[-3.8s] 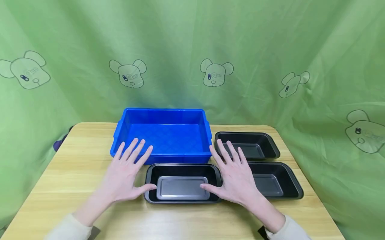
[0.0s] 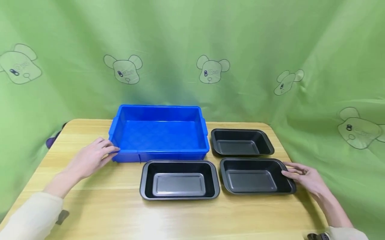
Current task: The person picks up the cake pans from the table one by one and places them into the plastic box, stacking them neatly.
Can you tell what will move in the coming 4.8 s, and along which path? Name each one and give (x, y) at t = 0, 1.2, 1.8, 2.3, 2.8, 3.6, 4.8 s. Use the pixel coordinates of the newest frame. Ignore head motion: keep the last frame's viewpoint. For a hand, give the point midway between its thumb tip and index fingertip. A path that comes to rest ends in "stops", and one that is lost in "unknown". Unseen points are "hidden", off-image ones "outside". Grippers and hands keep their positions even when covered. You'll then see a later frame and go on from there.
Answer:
black rectangular cake pan: (257, 176) (258, 176) (260, 177) (263, 175) (264, 169) (257, 156) (219, 133)

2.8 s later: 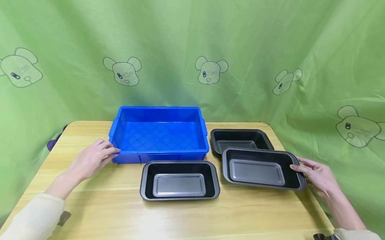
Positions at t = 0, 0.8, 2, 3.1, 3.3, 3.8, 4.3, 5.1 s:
black rectangular cake pan: (263, 169) (256, 156) (218, 133) (185, 127) (181, 125) (168, 125) (160, 128) (153, 131)
right hand: (300, 162) (294, 147) (254, 125) (223, 118) (219, 116) (206, 116) (196, 118) (190, 121)

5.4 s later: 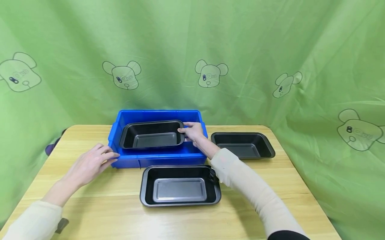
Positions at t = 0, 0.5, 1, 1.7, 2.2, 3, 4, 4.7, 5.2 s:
right hand: (189, 125) (189, 129) (189, 130) (195, 124) (207, 124) (231, 140) (223, 165) (216, 170) (215, 172)

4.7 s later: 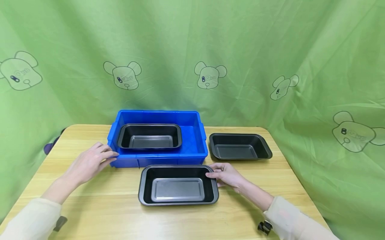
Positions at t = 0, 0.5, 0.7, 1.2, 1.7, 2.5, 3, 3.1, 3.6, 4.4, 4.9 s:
black rectangular cake pan: (179, 185) (178, 185) (179, 185) (179, 185) (183, 187) (191, 189) (191, 186) (191, 185) (189, 178) (184, 160) (179, 150)
right hand: (214, 171) (213, 172) (214, 172) (214, 171) (219, 173) (227, 173) (227, 170) (228, 168) (228, 161) (223, 145) (218, 136)

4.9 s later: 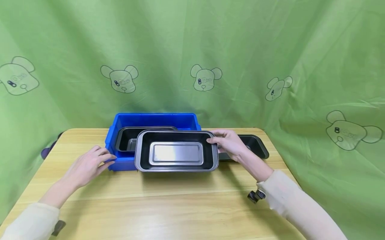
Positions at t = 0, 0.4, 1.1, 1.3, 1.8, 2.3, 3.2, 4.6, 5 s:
black rectangular cake pan: (176, 151) (173, 145) (164, 136) (163, 135) (159, 133) (154, 132) (149, 135) (148, 138) (148, 139)
right hand: (215, 137) (212, 132) (203, 125) (201, 124) (196, 122) (190, 121) (184, 122) (185, 127) (185, 128)

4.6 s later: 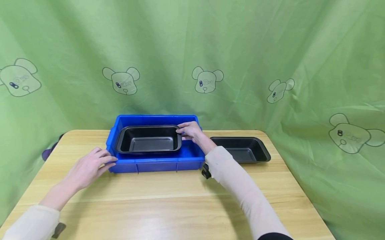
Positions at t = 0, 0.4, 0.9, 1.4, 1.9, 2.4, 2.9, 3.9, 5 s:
right hand: (186, 129) (186, 130) (190, 126) (197, 124) (209, 129) (226, 135) (245, 138) (272, 138) (267, 142)

